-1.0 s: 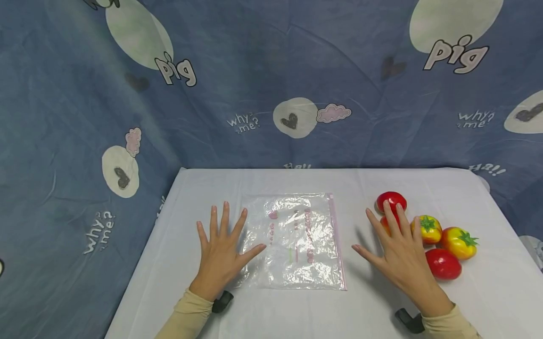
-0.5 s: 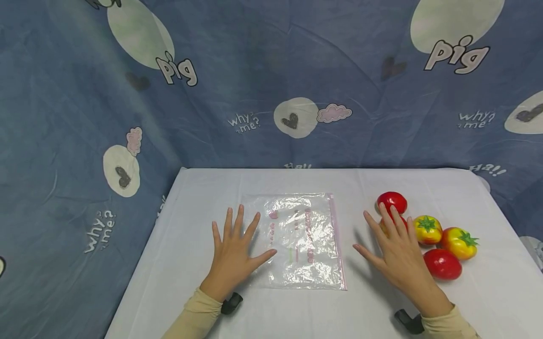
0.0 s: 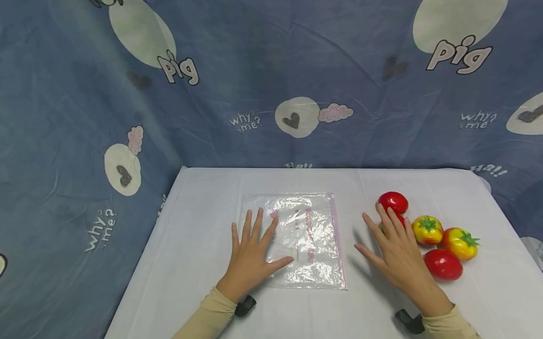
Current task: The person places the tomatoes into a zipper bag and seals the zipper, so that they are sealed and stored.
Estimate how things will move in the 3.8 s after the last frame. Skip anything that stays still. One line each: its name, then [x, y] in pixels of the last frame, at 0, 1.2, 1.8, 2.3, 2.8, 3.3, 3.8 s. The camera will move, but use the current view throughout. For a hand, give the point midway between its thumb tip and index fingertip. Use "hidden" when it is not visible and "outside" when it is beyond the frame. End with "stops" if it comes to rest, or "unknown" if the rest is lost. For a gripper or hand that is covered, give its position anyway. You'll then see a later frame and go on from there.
left hand: [277, 237] [311, 252] [308, 252] [305, 247] [304, 246] unknown
right hand: [352, 233] [349, 235] [348, 235] [347, 234] [341, 232] [329, 227] [327, 222]

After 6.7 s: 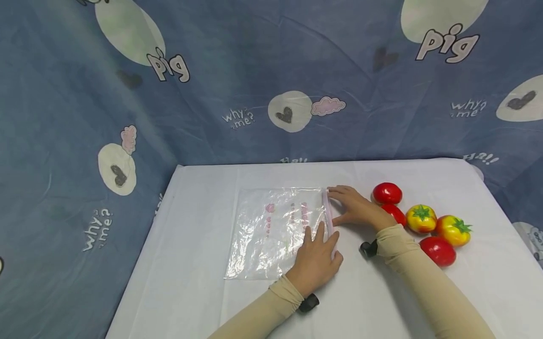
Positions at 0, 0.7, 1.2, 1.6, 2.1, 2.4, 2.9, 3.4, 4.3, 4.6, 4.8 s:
left hand: [327, 240] [318, 240] [310, 230] [300, 224] stops
right hand: [319, 208] [318, 209] [317, 209] [317, 210] [317, 210] [316, 210] [316, 209] [319, 210] [367, 209] [371, 214] [371, 216]

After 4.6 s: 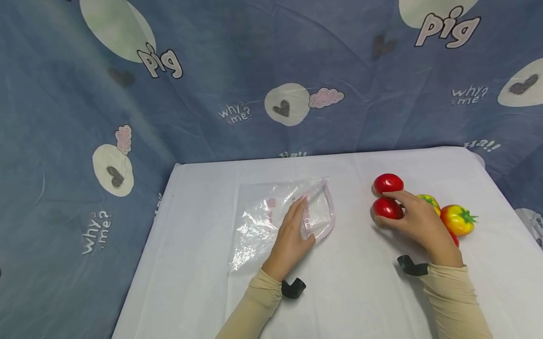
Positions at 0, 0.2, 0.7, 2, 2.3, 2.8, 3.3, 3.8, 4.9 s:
red tomato with yellowish top: [388, 210] [387, 210] [380, 211] [346, 209] [338, 208] [325, 207] [318, 209] [314, 208] [301, 205]
right hand: [372, 206] [372, 208] [367, 206] [337, 206] [329, 205] [316, 204] [308, 208] [312, 209] [299, 208]

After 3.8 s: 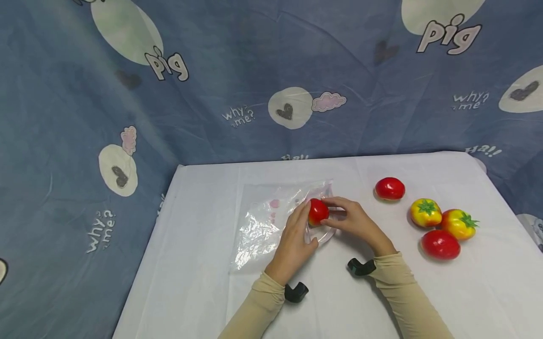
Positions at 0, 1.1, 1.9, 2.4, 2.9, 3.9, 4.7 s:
red tomato with yellowish top: [316, 211] [303, 207] [293, 204] [286, 203] [278, 202] stops
right hand: [314, 212] [301, 210] [292, 203] unknown

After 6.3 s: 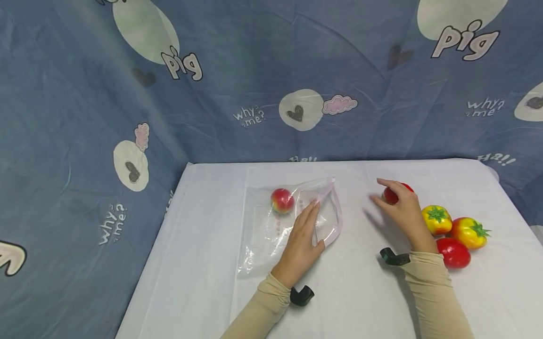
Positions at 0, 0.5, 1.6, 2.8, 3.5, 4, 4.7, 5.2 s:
glossy red tomato: [398, 194] [399, 195] [397, 195] [388, 194] [372, 196] [365, 197] [352, 201] [348, 201]
right hand: [366, 188] [384, 187] [384, 191] [377, 190] [363, 192] [356, 194] [343, 198] [339, 199]

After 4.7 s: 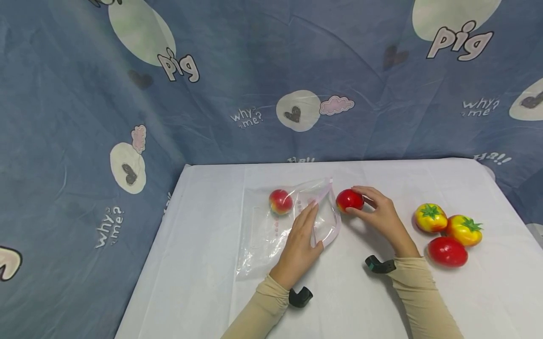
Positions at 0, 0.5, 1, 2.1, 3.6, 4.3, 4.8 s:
glossy red tomato: [350, 202] [346, 202] [341, 204] [325, 210] [315, 212] [315, 212] [309, 210]
right hand: [341, 199] [337, 200] [331, 203] [314, 210] [304, 214] stops

